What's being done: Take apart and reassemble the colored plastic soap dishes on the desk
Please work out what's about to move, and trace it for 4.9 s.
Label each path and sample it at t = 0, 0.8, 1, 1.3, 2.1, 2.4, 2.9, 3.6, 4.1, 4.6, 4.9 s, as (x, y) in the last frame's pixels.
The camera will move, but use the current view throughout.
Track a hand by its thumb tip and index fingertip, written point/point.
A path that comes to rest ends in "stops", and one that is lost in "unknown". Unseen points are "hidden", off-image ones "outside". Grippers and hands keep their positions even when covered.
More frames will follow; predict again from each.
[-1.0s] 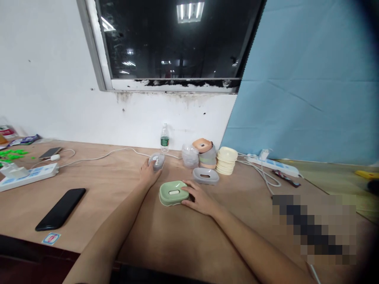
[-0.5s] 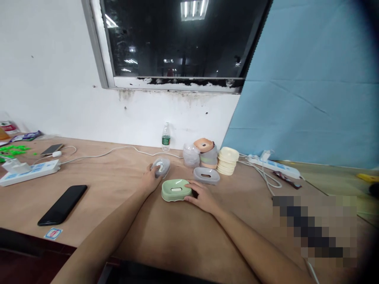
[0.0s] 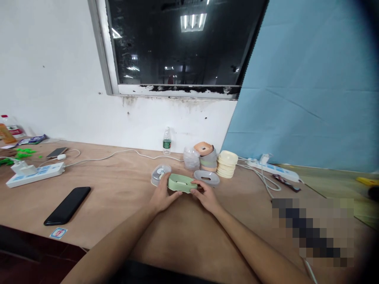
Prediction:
green soap dish insert: (182, 183) (183, 179) (196, 168) (207, 174) (186, 182) (195, 172) (208, 174) stops
cream soap dish base: (177, 196) (179, 187) (179, 186) (180, 187) (180, 191) (179, 190) (178, 189) (181, 178) (236, 140) (230, 151) (227, 155)
left hand: (179, 193)/(170, 173) (181, 191)/(167, 171) (181, 192)/(168, 172) (180, 191)/(168, 172) (179, 189)/(171, 173) (177, 188)/(169, 173) (177, 189)/(168, 172) (180, 178)/(168, 167) (167, 179)/(162, 168) (165, 183)/(160, 170) (165, 182)/(160, 170)
right hand: (191, 189)/(191, 184) (195, 189)/(194, 185) (210, 177)/(201, 176) (216, 177)/(216, 174) (191, 197)/(187, 188) (203, 185)/(197, 182) (216, 181)/(213, 180) (190, 191)/(188, 183) (236, 149)/(238, 147) (227, 156)/(229, 152) (225, 158)/(227, 154)

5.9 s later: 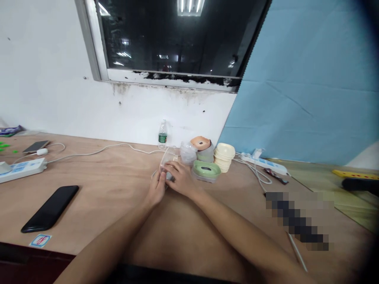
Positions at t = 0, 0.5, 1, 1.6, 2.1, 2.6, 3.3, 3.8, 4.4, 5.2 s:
gray soap dish insert: (168, 175) (166, 176) (166, 174) (173, 173) (162, 169) (166, 171) (168, 175) (171, 176) (172, 177) (187, 184)
cream soap dish base: hidden hidden hidden hidden (182, 168) (221, 144) (205, 146) (203, 146) (226, 148) (225, 147)
clear soap dish cover: (169, 159) (187, 139) (187, 148) stops
left hand: (163, 172)/(168, 166) (171, 185)/(163, 168) (168, 179)/(163, 168) (169, 176)/(166, 164) (164, 173)/(164, 166) (167, 175)/(164, 166) (167, 175)/(165, 167) (172, 180)/(168, 167) (172, 180)/(170, 168) (178, 174)/(190, 184)
right hand: (165, 179)/(160, 168) (193, 142)/(190, 140) (191, 144)/(191, 144) (171, 192)/(172, 182) (196, 182)/(193, 182) (223, 156)/(220, 154) (204, 161)/(200, 158) (207, 147)/(205, 148) (233, 151)/(230, 151) (199, 180)/(197, 173)

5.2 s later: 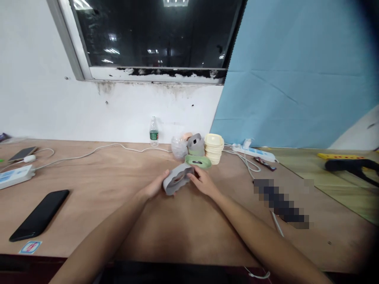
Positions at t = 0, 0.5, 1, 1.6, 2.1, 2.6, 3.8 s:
gray soap dish insert: (178, 179) (198, 158) (199, 159) (196, 161) stops
left hand: (167, 169)/(180, 178) (188, 156)/(188, 165) (191, 157)/(190, 166) (185, 169)/(180, 164) (154, 172)/(149, 169) (158, 177)/(153, 172) (160, 178)/(154, 171)
right hand: (188, 174)/(187, 167) (210, 161)/(210, 157) (211, 161)/(211, 157) (207, 163)/(207, 158) (213, 162)/(210, 164) (210, 165)/(207, 168) (209, 168)/(206, 166)

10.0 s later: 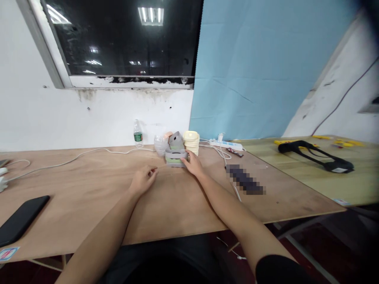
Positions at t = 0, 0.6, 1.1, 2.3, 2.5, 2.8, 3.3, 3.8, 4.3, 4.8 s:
cream soap dish base: (191, 136) (191, 136) (191, 136) (159, 147) (150, 166) (154, 176) (154, 176) (154, 176) (160, 177) (160, 177)
right hand: (182, 158)/(185, 150) (183, 158)/(185, 150) (182, 157)/(185, 152) (170, 155)/(170, 155) (162, 166)/(163, 169) (171, 162)/(172, 165) (201, 156)/(199, 157) (191, 155)/(193, 151) (183, 157)/(183, 155) (183, 157)/(182, 157)

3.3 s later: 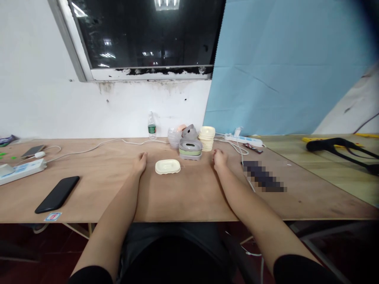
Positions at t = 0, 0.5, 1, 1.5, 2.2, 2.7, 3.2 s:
gray soap dish insert: (190, 146) (190, 146) (192, 142) (192, 142) (173, 155) (173, 164) (173, 165)
left hand: (146, 152)/(148, 154) (153, 155)/(154, 158) (170, 169)/(166, 158) (165, 162)/(160, 153) (162, 156)/(154, 145) (163, 161)/(162, 164) (163, 161)/(161, 166)
right hand: (216, 149)/(214, 150) (206, 147)/(208, 144) (197, 149)/(197, 148) (197, 149)/(196, 149) (184, 156)/(184, 147) (182, 158)/(181, 162) (183, 155)/(182, 156)

